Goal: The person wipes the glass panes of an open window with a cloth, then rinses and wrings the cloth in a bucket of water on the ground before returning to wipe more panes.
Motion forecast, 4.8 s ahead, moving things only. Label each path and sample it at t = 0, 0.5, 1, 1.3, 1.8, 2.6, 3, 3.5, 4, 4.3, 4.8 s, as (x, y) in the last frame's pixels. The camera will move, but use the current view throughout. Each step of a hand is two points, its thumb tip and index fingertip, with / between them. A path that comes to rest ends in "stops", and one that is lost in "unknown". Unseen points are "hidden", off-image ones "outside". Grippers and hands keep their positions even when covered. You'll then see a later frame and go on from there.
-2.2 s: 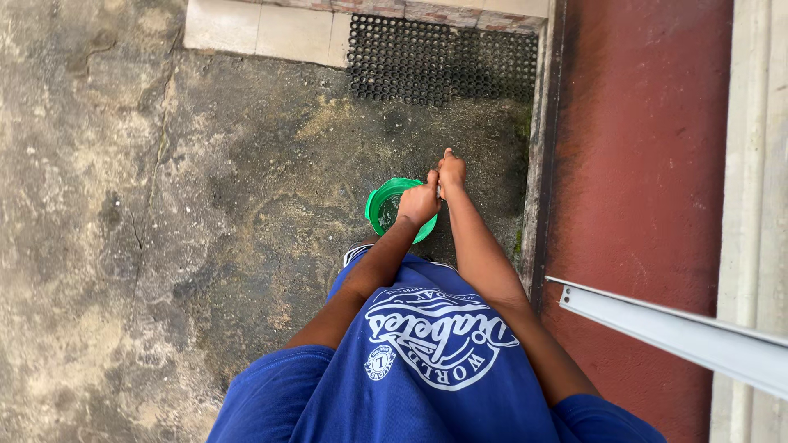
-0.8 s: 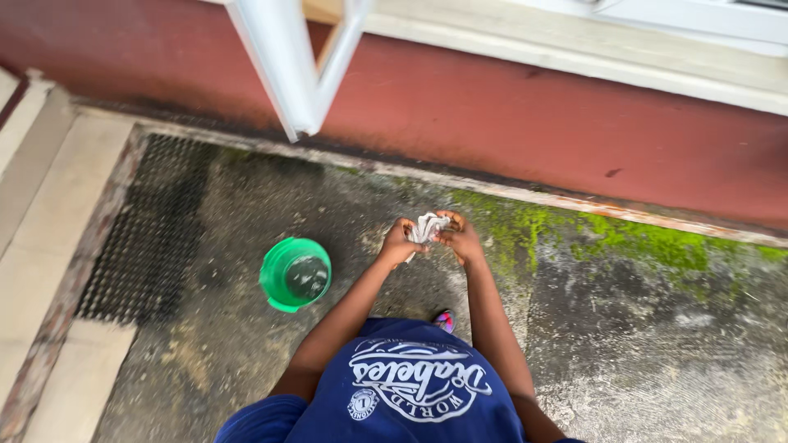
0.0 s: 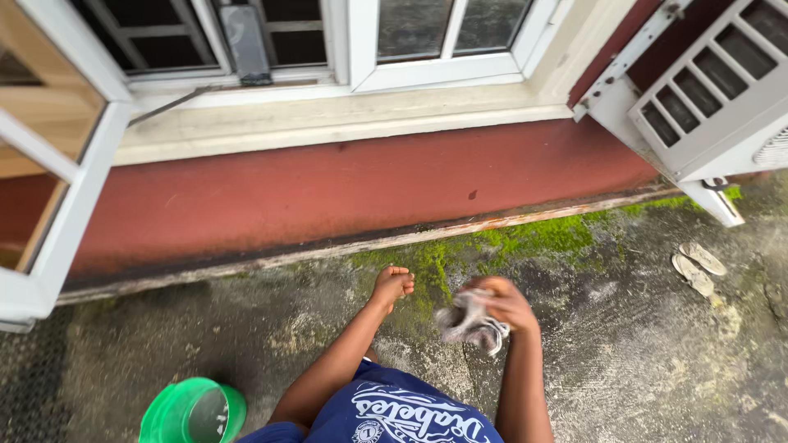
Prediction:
grey-brown striped cloth: (473, 322) (495, 200) (546, 105) (589, 40) outside outside outside outside outside outside outside
left hand: (412, 273)/(409, 268) (496, 214)/(499, 191) (519, 100)/(504, 101) (507, 65)/(501, 73) outside outside outside outside outside outside outside
right hand: (477, 300)/(471, 291) (504, 193)/(507, 196) (597, 54)/(596, 58) outside outside outside outside outside outside outside outside

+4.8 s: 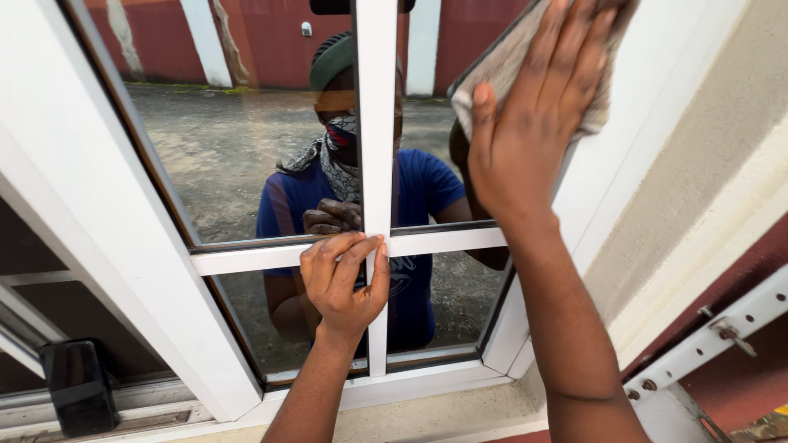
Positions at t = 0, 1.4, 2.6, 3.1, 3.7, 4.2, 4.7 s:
grey-brown striped cloth: (548, 68) (442, 229) (460, 239) (410, 373) (464, 278) (477, 243) (481, 146)
left hand: (383, 243)/(378, 240) (384, 243)/(382, 241) (371, 263)/(375, 257) (386, 312)/(385, 272) (450, 264)/(448, 241) (395, 233)/(382, 224) (378, 229)/(373, 226)
right hand: (483, 83)/(556, 18) (419, 263)/(402, 239) (430, 226)/(442, 227) (407, 331)/(399, 330) (502, 248)/(524, 241) (434, 244)/(471, 201) (423, 152)/(457, 81)

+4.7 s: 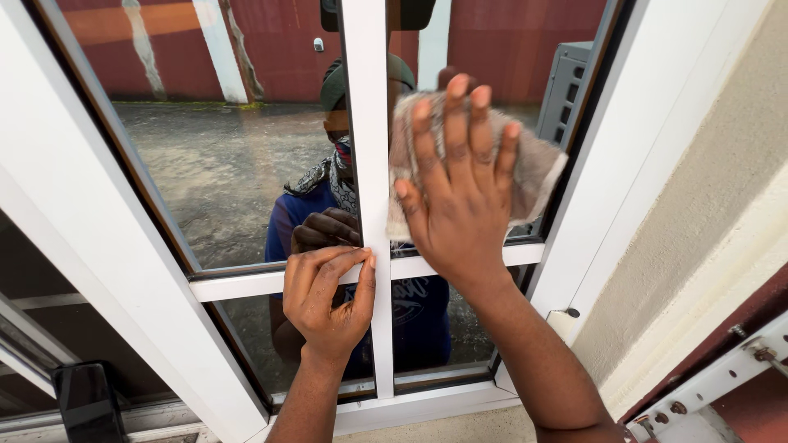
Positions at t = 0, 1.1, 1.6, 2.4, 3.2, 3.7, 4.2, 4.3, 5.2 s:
grey-brown striped cloth: (472, 166) (509, 157) (455, 91) (488, 18) (444, 237) (429, 351) (531, 239) (510, 244) (527, 258)
right hand: (413, 175)/(443, 102) (463, 181)/(488, 123) (400, 128)/(401, 59) outside (418, 256)/(401, 255) (434, 319)/(416, 317) (510, 238)/(506, 210) (485, 253)/(481, 225) (492, 262)/(484, 239)

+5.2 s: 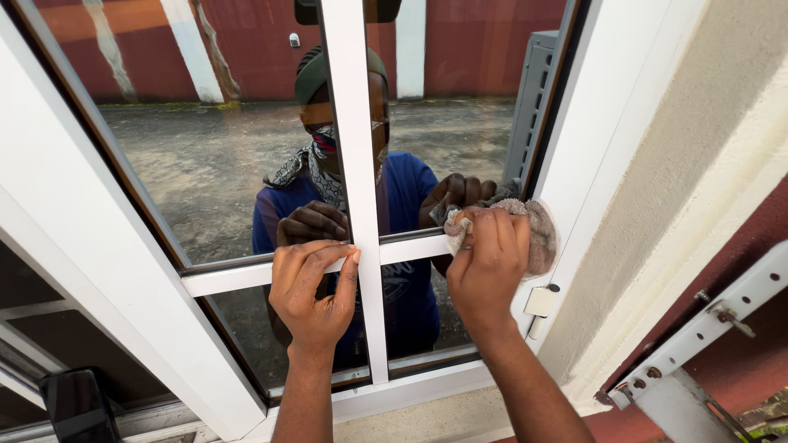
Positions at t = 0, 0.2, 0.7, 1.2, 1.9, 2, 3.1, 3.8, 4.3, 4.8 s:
grey-brown striped cloth: (505, 234) (458, 251) (432, 391) outside outside outside (430, 345) (475, 205) (439, 63) (509, 42)
left hand: (354, 249)/(349, 250) (358, 254)/(351, 257) (384, 325)/(375, 313) (446, 405)/(439, 400) outside/(485, 392) outside/(491, 405) (406, 295)/(390, 275) (373, 256)/(357, 238) (367, 256)/(360, 243) (368, 260)/(361, 250)
right hand: (472, 240)/(463, 219) (431, 244)/(423, 223) (442, 353)/(429, 358) (505, 430)/(492, 416) outside/(484, 426) (493, 435)/(477, 398) (443, 355)/(444, 299) (433, 242)/(436, 223) (384, 105)/(384, 24) (451, 70)/outside

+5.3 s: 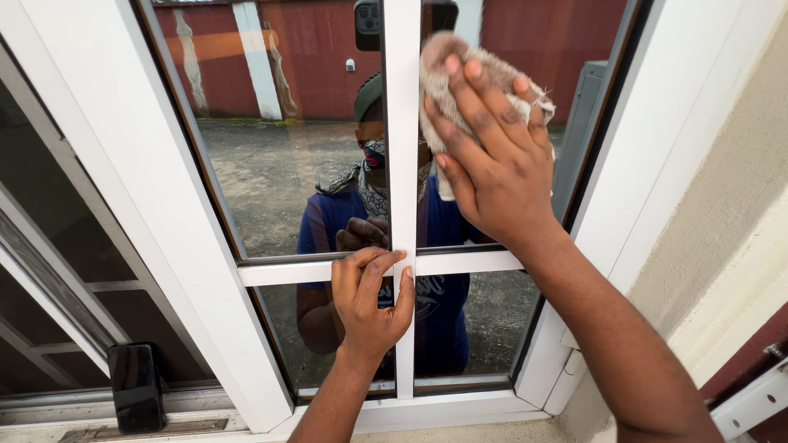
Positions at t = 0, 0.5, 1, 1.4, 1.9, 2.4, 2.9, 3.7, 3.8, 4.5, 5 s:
grey-brown striped cloth: (480, 108) (405, 177) (311, 70) (324, 164) (244, 56) (279, 197) (352, 81) (331, 181) (301, 167) (348, 242) (291, 276)
left hand: (407, 268)/(402, 254) (407, 276)/(399, 257) (351, 290)/(342, 280) (265, 264)/(253, 261) (249, 273)/(250, 278) (221, 267)/(233, 273) (244, 264)/(246, 278) (254, 271)/(244, 280) (253, 271)/(243, 280) (245, 279)/(234, 291) (215, 298)/(204, 299)
right hand: (441, 147)/(436, 100) (385, 221)/(375, 167) (254, 117)/(244, 35) (260, 208)/(262, 137) (173, 43)/outside (265, 221)/(196, 190) (299, 135)/(301, 44) (271, 214)/(325, 152) (243, 213)/(276, 144) (304, 261)/(349, 226) (261, 254)/(279, 263)

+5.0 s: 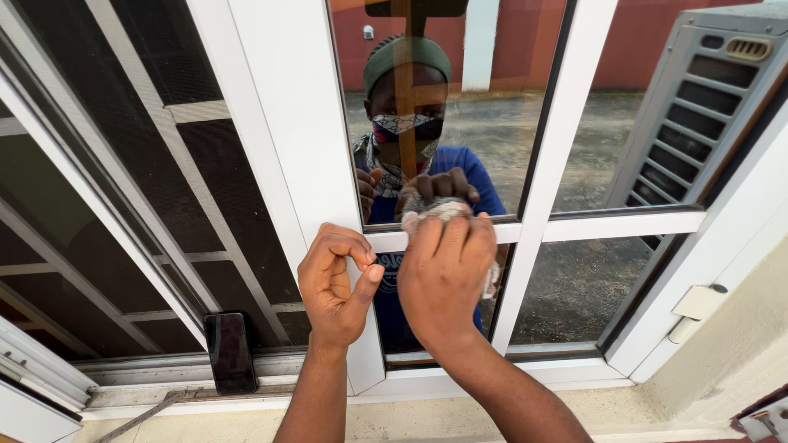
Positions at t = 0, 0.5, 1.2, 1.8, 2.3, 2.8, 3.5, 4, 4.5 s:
grey-brown striped cloth: (449, 240) (381, 283) (434, 280) (423, 349) (457, 289) (449, 351) (439, 285) (404, 310) (358, 334)
left hand: (382, 264)/(367, 266) (348, 304)/(333, 298) (377, 338)/(364, 336) (377, 335)/(363, 341) (378, 336)/(366, 337) (373, 346)/(361, 347) (370, 355)/(358, 354) (359, 360)/(351, 359) (367, 365)/(361, 362)
right hand: (415, 219)/(435, 228) (345, 308)/(350, 276) (400, 285)/(450, 259) (406, 382)/(390, 363) (441, 310)/(455, 272) (419, 366)/(454, 339) (399, 294)/(452, 263) (392, 333)/(377, 324) (400, 309)/(359, 314)

